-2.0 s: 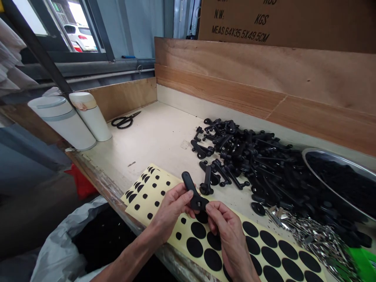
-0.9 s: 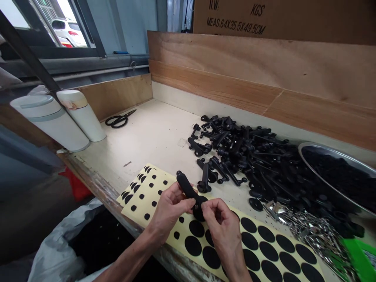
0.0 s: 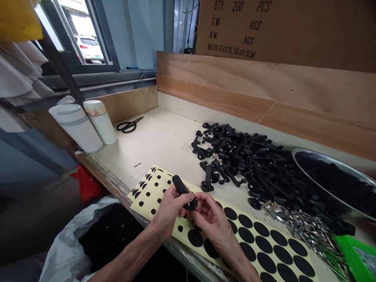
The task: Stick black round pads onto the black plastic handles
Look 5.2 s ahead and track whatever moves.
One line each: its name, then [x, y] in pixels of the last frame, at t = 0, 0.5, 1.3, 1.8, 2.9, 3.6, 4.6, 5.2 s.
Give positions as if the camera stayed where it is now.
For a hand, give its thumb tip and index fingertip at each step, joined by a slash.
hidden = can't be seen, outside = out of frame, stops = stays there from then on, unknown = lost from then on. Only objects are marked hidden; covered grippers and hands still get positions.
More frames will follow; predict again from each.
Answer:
black plastic handle: [207, 176] [207, 176] [207, 176] [207, 176] [198, 185] stops
black round pad: hidden [203, 200] [202, 207] [212, 197] [217, 192] [204, 195] stops
left hand: [197, 193]/[192, 194] [130, 209]/[133, 201] [199, 209]/[200, 201] [211, 195]/[207, 199] [203, 181]/[202, 185] [202, 181]/[202, 185] [202, 181]/[202, 185] [206, 191]/[204, 184]
right hand: [192, 207]/[190, 198] [210, 204]/[209, 204] [210, 206]/[211, 210] [219, 196]/[217, 200] [225, 194]/[223, 201] [213, 194]/[210, 205] stops

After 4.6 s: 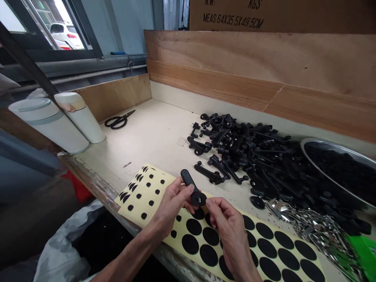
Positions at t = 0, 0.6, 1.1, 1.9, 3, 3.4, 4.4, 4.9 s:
black round pad: [198, 213] [198, 213] [198, 213] [198, 213] [198, 213] [192, 225] [192, 214] [199, 214]
left hand: [196, 184]/[196, 188] [200, 196]/[198, 187] [201, 200]/[197, 188] [199, 199]/[197, 187] [196, 234]/[198, 217] [191, 230]/[191, 218] [190, 224]/[195, 218] [197, 228]/[200, 210]
right hand: [208, 199]/[206, 210] [208, 198]/[207, 209] [212, 205]/[207, 202] [217, 206]/[209, 193] [206, 215]/[203, 213] [203, 220]/[202, 226] [202, 214]/[201, 221] [211, 211]/[210, 219]

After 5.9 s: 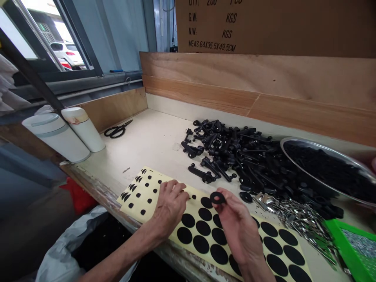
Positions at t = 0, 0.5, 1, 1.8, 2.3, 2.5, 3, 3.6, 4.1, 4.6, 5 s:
black plastic handle: [201, 173] [201, 173] [201, 173] [201, 173] [199, 172] [196, 171] [180, 181] stops
black round pad: [217, 198] [202, 198] [195, 192] [205, 197] [202, 191] [201, 189] [198, 185] [190, 192] stops
left hand: [183, 197]/[189, 200] [187, 198]/[190, 198] [193, 191]/[192, 197] [202, 185]/[203, 195] [188, 185]/[190, 189] [182, 180]/[186, 178] [181, 177]/[184, 179] [184, 178]/[188, 180] [184, 178]/[188, 179] [184, 178]/[187, 178] [187, 182]/[189, 178]
right hand: [225, 196]/[221, 198] [214, 199]/[212, 206] [208, 195]/[209, 188] [212, 203]/[211, 208] [206, 179]/[210, 160] [196, 179]/[207, 163] [205, 184]/[207, 195] [197, 187]/[198, 201] stops

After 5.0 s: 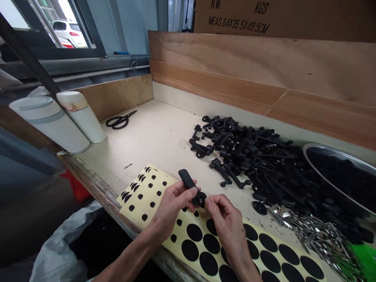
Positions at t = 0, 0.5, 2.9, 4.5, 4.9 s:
pile of black plastic handles: [253, 157] [253, 157] [253, 157] [254, 157] [244, 165]
left hand: [198, 189]/[199, 183] [202, 200]/[201, 189] [194, 266]/[185, 248] [260, 159]/[258, 147] [290, 147]/[278, 133]

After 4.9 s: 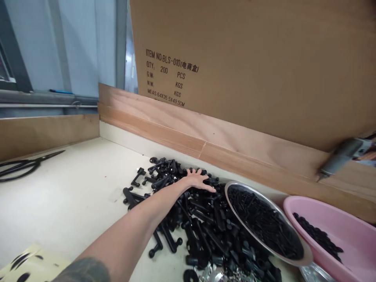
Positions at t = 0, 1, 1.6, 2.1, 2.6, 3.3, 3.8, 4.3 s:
pile of black plastic handles: [188, 211] [175, 222] [170, 219] [168, 212] [158, 213] stops
left hand: [214, 191]/[209, 176] [213, 221]/[219, 207] [196, 223]/[204, 213] [184, 250]/[190, 226] outside outside outside outside

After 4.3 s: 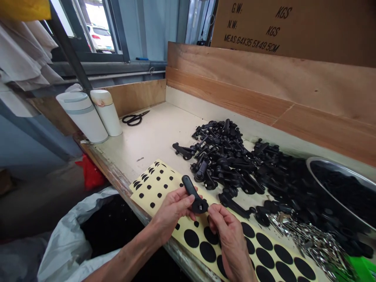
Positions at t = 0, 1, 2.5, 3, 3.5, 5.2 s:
black plastic handle: [193, 193] [193, 192] [193, 196] [133, 206] hidden hidden
black round pad: [192, 238] [192, 238] [192, 238] [192, 238] [192, 238] [282, 249]
left hand: [197, 195]/[201, 191] [197, 196]/[200, 188] [199, 207]/[199, 194] [133, 211]/[130, 203] [191, 259]/[196, 238] [239, 212]/[247, 218]
right hand: [210, 205]/[208, 218] [209, 205]/[207, 216] [221, 202]/[215, 205] [201, 232]/[202, 236] [203, 237]/[200, 234] [282, 259]/[284, 261]

